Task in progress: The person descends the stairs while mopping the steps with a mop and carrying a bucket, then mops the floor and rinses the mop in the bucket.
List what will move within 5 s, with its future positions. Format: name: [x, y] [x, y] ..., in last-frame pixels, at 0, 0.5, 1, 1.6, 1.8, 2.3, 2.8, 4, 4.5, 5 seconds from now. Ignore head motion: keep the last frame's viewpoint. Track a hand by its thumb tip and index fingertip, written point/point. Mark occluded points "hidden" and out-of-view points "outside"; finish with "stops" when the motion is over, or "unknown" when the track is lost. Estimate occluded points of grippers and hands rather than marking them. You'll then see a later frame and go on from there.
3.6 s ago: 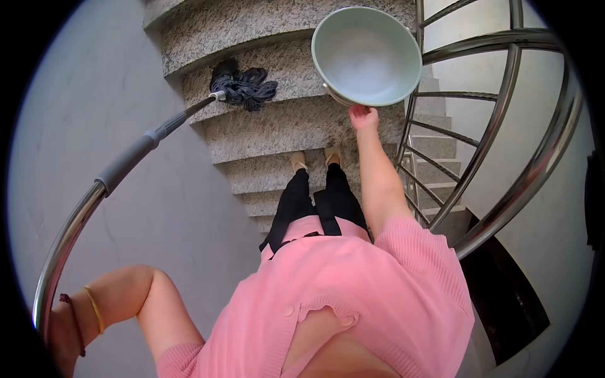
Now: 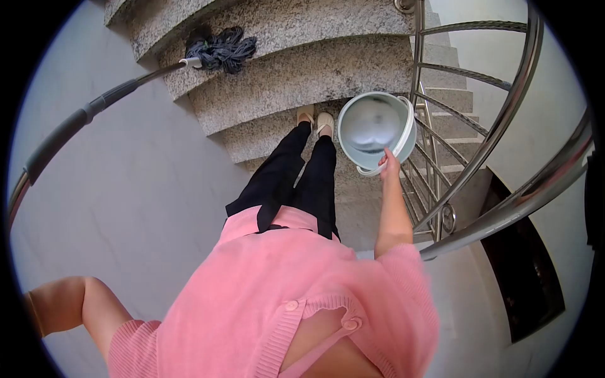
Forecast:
string mop with metal handle: hidden [125, 125] [119, 184] [150, 219] [161, 203] [248, 105] [161, 219] [194, 199] [171, 245] [242, 182]
pale green plastic bucket: [376, 132] [376, 142] [376, 143] [370, 143] stops
right hand: [385, 145]/[387, 152] [394, 164]/[394, 167] [390, 157]/[398, 155] [154, 211]/[148, 210] [166, 194]/[164, 195] [293, 55]/[290, 52] [165, 189]/[164, 189] [221, 136]/[219, 136] [173, 212]/[172, 213] [282, 111]/[281, 108]

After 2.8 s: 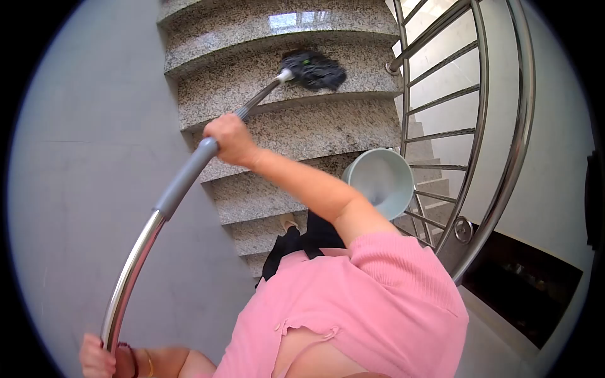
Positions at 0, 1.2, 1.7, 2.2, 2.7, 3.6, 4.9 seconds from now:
string mop with metal handle: [213, 144] [289, 118] [209, 187] [355, 106] [282, 149] [325, 158] [335, 158]
left hand: outside [140, 289]/[146, 289] unknown
right hand: [204, 145]/[205, 142] [291, 109]/[292, 106] [207, 172]/[208, 170] [350, 100]/[352, 96] [290, 133]/[293, 133] [341, 144]/[340, 137] [338, 152]/[340, 147]

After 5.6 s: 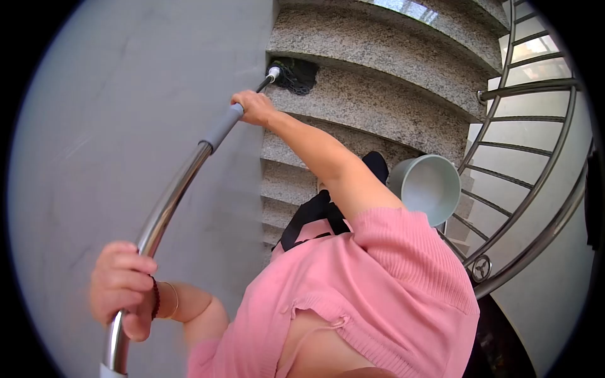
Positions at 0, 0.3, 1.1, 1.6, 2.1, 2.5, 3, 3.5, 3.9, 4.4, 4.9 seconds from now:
string mop with metal handle: [233, 113] [269, 129] [295, 137] [177, 155] [293, 151] [320, 152] [178, 189] [254, 185] [371, 172] [220, 213] [216, 194]
left hand: [138, 318]/[136, 297] [133, 333]/[137, 318] [139, 328]/[139, 314] [120, 316]/[126, 310] [121, 245]/[134, 244] [165, 240]/[172, 239] [124, 352]/[126, 344] [102, 334]/[109, 325] [205, 227]/[217, 231] [166, 372]/[169, 366] [158, 309]/[165, 306]
right hand: [237, 110]/[236, 104] [269, 131]/[268, 126] [327, 112]/[334, 101] [211, 129]/[210, 122] [332, 133]/[334, 129] [353, 138]/[358, 134] [203, 167]/[202, 162] [275, 172]/[274, 163] [383, 154]/[387, 152] [248, 179]/[245, 175] [238, 183]/[234, 179]

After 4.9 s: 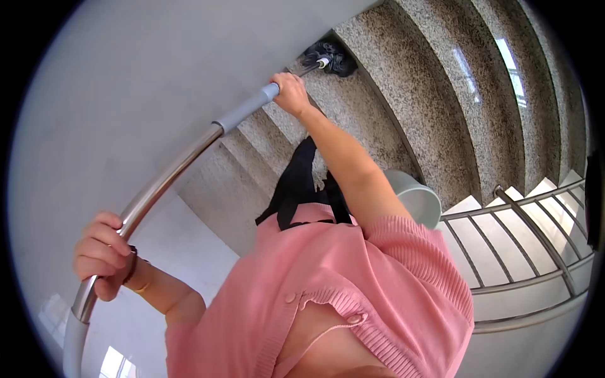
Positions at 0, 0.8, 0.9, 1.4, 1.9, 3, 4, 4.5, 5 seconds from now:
string mop with metal handle: [265, 94] [327, 207] [307, 202] [192, 184] [237, 195] [209, 218] [322, 347] [329, 276] [339, 261]
left hand: [100, 278]/[109, 265] [207, 338]/[201, 323] [178, 310]/[178, 301] [139, 296]/[141, 294] [129, 237]/[135, 237] [116, 286]/[120, 283] outside [275, 354]/[268, 346] [287, 350]/[279, 343]
right hand: [273, 89]/[272, 82] [341, 168]/[344, 166] [329, 166]/[330, 164] [221, 139]/[219, 137] [278, 168]/[279, 165] [178, 288]/[173, 286] outside [371, 252]/[369, 247] [386, 241]/[382, 229]

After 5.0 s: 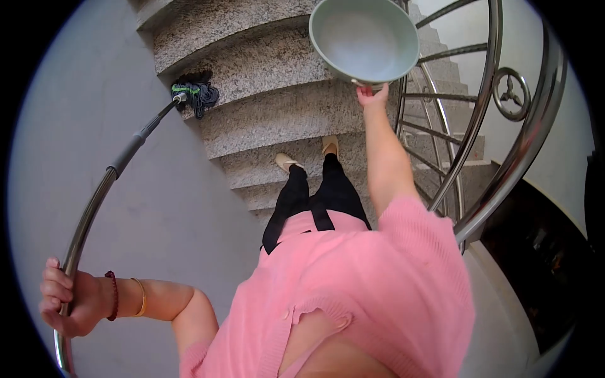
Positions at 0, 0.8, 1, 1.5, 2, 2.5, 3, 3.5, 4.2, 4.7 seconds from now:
string mop with metal handle: [136, 142] [122, 149] [115, 147] [98, 155] [108, 175] [116, 166] [124, 230] [144, 143] [180, 137] [223, 164]
pale green plastic bucket: [364, 40] [366, 39] [363, 44] [359, 43] [354, 46] [354, 75] [359, 138] [361, 183] [367, 166] [368, 167]
right hand: [387, 78]/[372, 80] [362, 71]/[361, 72] [352, 76]/[354, 77] [352, 77]/[358, 76] [388, 17]/[390, 27] [375, 72]/[378, 79] [371, 164]/[373, 168] [368, 189]/[370, 192] [373, 180]/[373, 184] [394, 205]/[396, 205]

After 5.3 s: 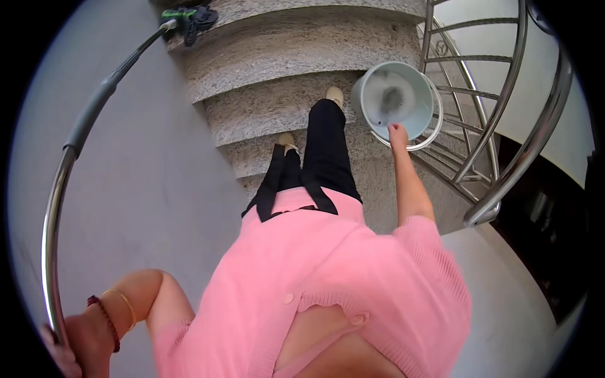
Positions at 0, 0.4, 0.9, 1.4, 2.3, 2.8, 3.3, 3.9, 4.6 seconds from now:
string mop with metal handle: [104, 91] [101, 203] [159, 181] [427, 49] [271, 47] [399, 7] [265, 45] [211, 56] [296, 46]
right hand: [389, 121]/[391, 121] [136, 163]/[106, 154] [168, 166]/[161, 161] [375, 27]/[378, 19] [263, 38]/[268, 35] [390, 6]/[389, 3] [270, 43]/[271, 38] [211, 56]/[213, 47] [297, 37]/[300, 33]

